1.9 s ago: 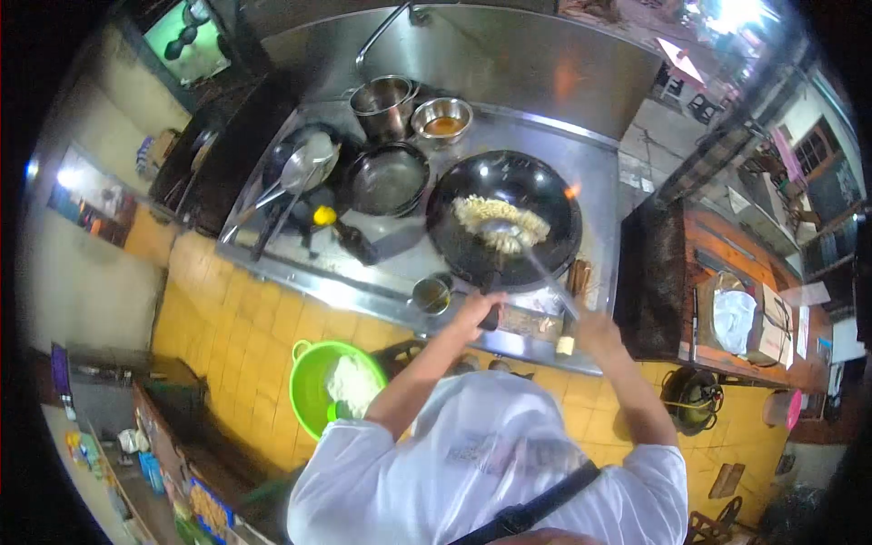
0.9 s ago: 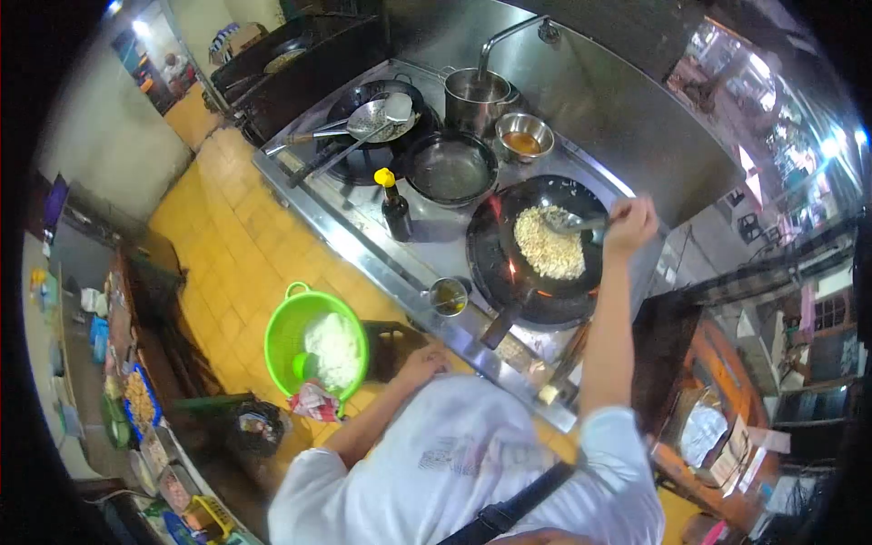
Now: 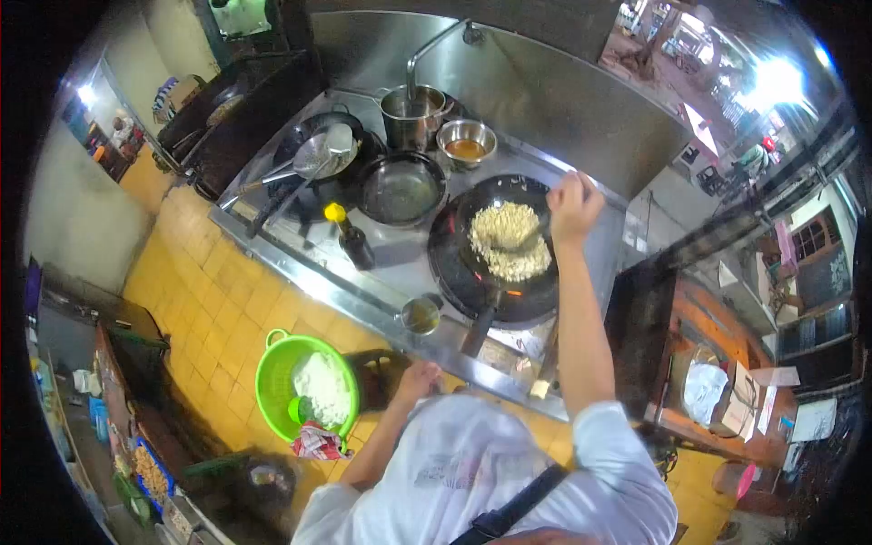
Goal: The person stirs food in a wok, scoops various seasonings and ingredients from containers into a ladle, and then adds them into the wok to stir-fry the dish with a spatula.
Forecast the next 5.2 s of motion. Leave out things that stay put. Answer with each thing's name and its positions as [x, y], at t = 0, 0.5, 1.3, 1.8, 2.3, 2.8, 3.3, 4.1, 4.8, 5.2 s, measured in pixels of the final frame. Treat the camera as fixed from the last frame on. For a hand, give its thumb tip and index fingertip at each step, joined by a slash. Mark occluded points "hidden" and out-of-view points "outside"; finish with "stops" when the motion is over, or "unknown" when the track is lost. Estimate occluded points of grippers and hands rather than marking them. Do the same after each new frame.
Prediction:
black wok with long handle: [508, 233] [508, 233] [508, 233] [519, 235] [509, 261] [516, 267] [513, 281] [509, 243] [496, 238] [496, 238]
long-handled metal ladle: [534, 229] [534, 246] [551, 222] [541, 266] [526, 307] [532, 315] [531, 300] [528, 287] [529, 247] [523, 242]
left hand: [436, 369]/[436, 371] [431, 367]/[433, 369] [428, 368]/[428, 368] [485, 338]/[482, 342] [519, 336]/[516, 344] [504, 342]/[500, 350] [512, 379]/[509, 382] [495, 325]/[488, 321] [421, 376]/[421, 372] [398, 373]/[399, 370]
right hand: [567, 177]/[559, 196] [567, 208]/[559, 223] [584, 200]/[572, 211] [560, 294]/[548, 290] [574, 378]/[570, 351] [561, 385]/[563, 361] [559, 387]/[561, 360] [547, 333]/[541, 339] [570, 184]/[564, 204] [568, 178]/[562, 200]

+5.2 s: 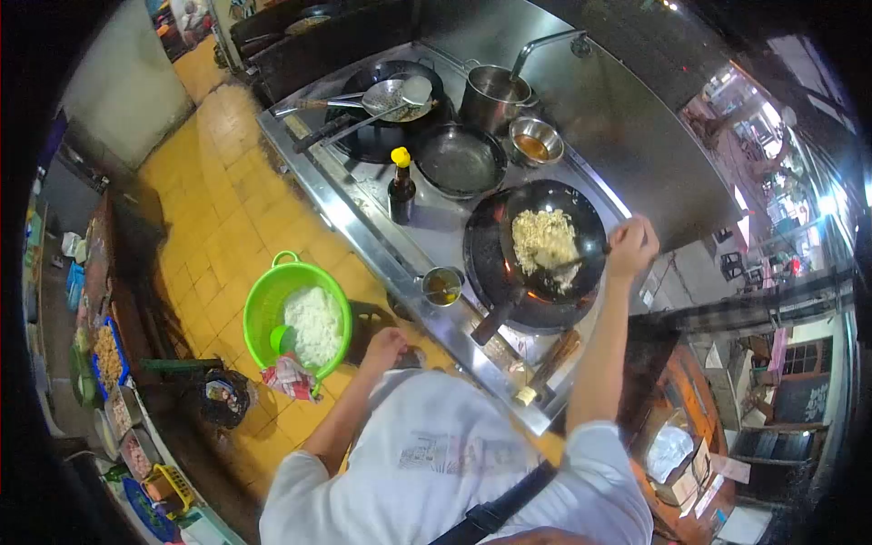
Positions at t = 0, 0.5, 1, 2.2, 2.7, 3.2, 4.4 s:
long-handled metal ladle: [583, 253] [589, 258] [594, 248] [587, 239] [582, 232] [571, 238] [586, 245]
left hand: [405, 335]/[405, 332] [425, 331]/[427, 331] [439, 333]/[441, 333] [420, 333]/[422, 333] [417, 336]/[417, 335] [421, 337]/[421, 337] [436, 335]/[438, 335]
right hand: [643, 213]/[631, 230] [649, 234]/[638, 247] [665, 234]/[646, 244] [646, 223]/[637, 236] [641, 209]/[631, 220] [640, 199]/[626, 214] [622, 245]/[611, 256]

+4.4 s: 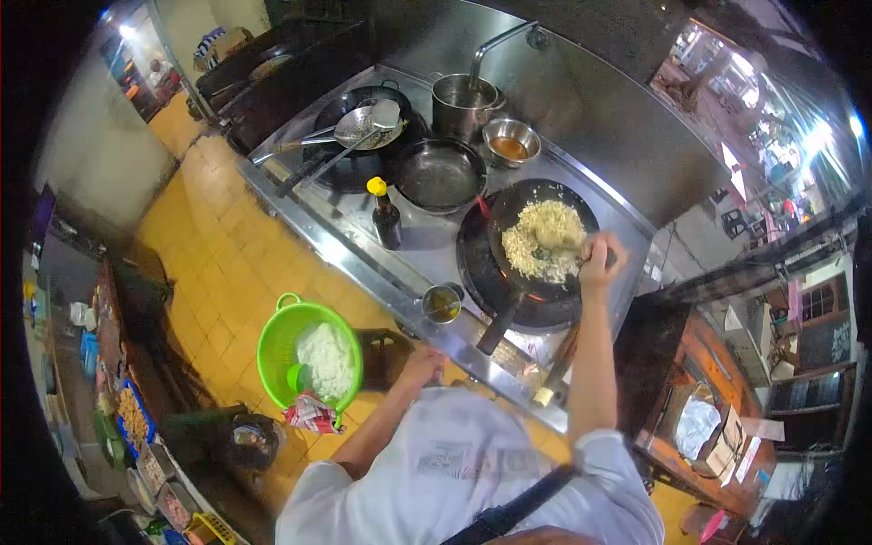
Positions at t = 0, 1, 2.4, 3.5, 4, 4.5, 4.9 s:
black wok with long handle: [544, 240] [544, 240] [552, 281] [556, 280] [549, 245] [548, 245] [544, 278]
long-handled metal ladle: [570, 241] [570, 239] [558, 314] [578, 302] [579, 297] [553, 296] [557, 300]
left hand: [441, 353]/[444, 352] [441, 357]/[443, 357] [536, 377]/[531, 385] [521, 376]/[513, 381] [512, 327]/[508, 325] [514, 326]/[509, 326] [550, 342]/[544, 349]
right hand: [605, 235]/[597, 248] [633, 234]/[615, 236] [582, 394]/[585, 361] [591, 384]/[598, 354] [569, 346]/[583, 326] [571, 365]/[575, 339] [592, 374]/[593, 344]

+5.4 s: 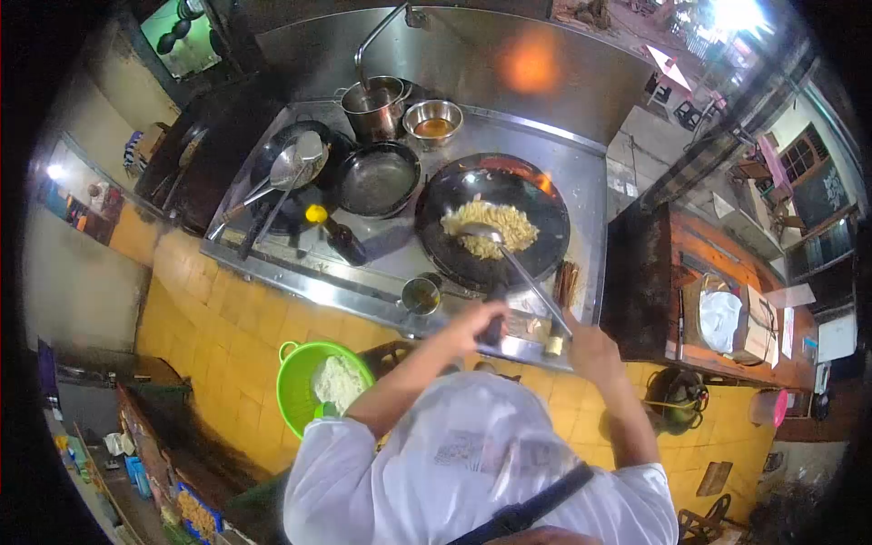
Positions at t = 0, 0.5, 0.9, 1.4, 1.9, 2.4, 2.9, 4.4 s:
black wok with long handle: [492, 226] [495, 212] [490, 218] [498, 237] [493, 222] [465, 205] stops
long-handled metal ladle: [518, 268] [516, 240] [509, 239] [522, 268] [560, 239] [515, 207] [490, 189] [498, 175]
left hand: [508, 311]/[508, 321] [492, 300]/[489, 300] [506, 282]/[503, 291] [521, 332]/[521, 339] [498, 313]/[496, 316] [464, 329]/[462, 330] [439, 338]/[440, 344] [429, 345]/[429, 347]
right hand: [575, 338]/[571, 308] [535, 290]/[541, 289] [540, 283]/[546, 278] [582, 330]/[573, 305] [590, 317]/[594, 292] [574, 207]/[560, 210] [527, 119]/[523, 134] [538, 121]/[537, 139]

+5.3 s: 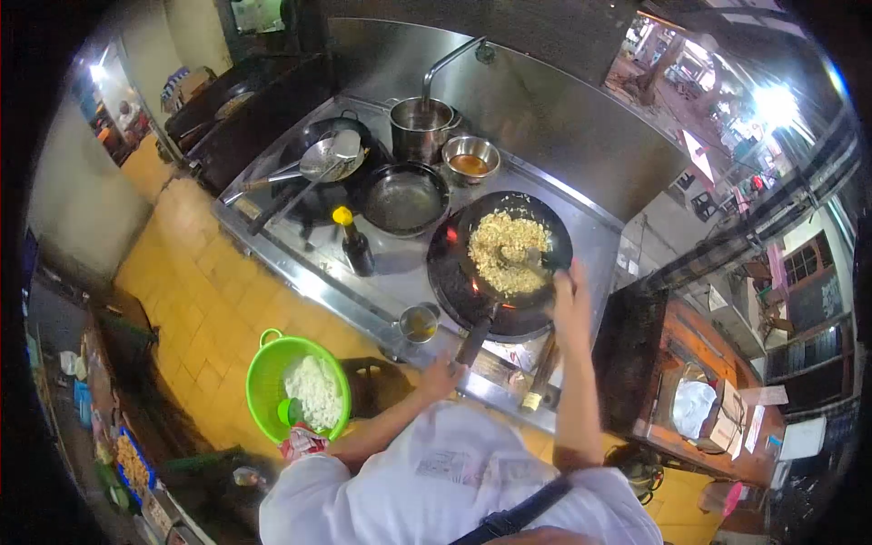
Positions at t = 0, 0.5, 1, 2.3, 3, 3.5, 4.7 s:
black wok with long handle: [512, 249] [531, 283] [547, 297] [530, 252] [519, 267] [525, 292] [513, 251]
long-handled metal ladle: [534, 259] [538, 312] [526, 322] [569, 302] [520, 299] [535, 312] [525, 295]
left hand: [463, 363]/[449, 354] [527, 343]/[522, 350] [515, 368]/[513, 376] [488, 337]/[482, 335] [503, 333]/[500, 340] [507, 387]/[507, 395] [490, 339]/[487, 338]
right hand: [561, 274]/[559, 268] [579, 381]/[578, 354] [565, 396]/[562, 368] [555, 356]/[566, 338] [544, 360]/[545, 339] [566, 392]/[570, 370] [523, 351]/[528, 349]

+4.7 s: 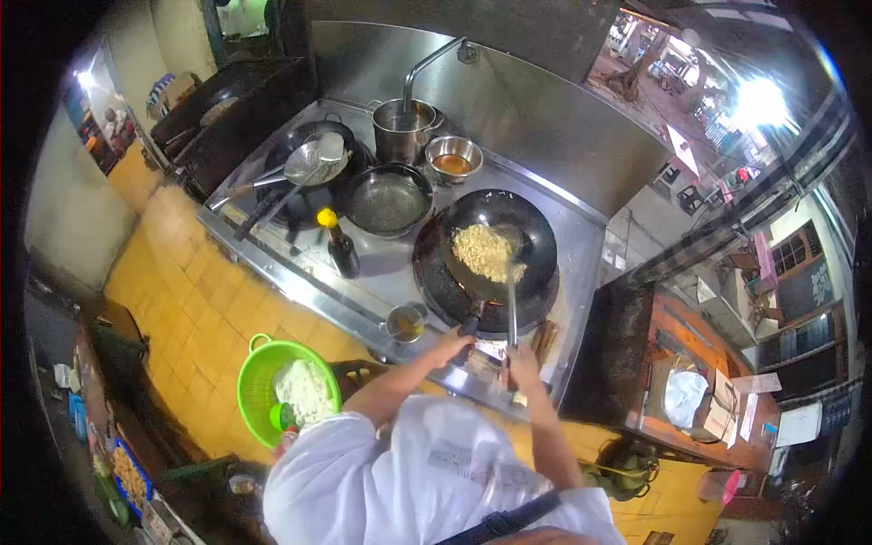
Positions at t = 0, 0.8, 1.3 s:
black wok with long handle: [496, 247] [494, 272] [496, 270]
long-handled metal ladle: [511, 292] [510, 303] [519, 313]
left hand: [477, 336]/[474, 335] [507, 337]/[503, 343] [487, 344]/[483, 350]
right hand: [511, 347]/[515, 345] [559, 374]/[560, 352] [554, 388]/[560, 363]

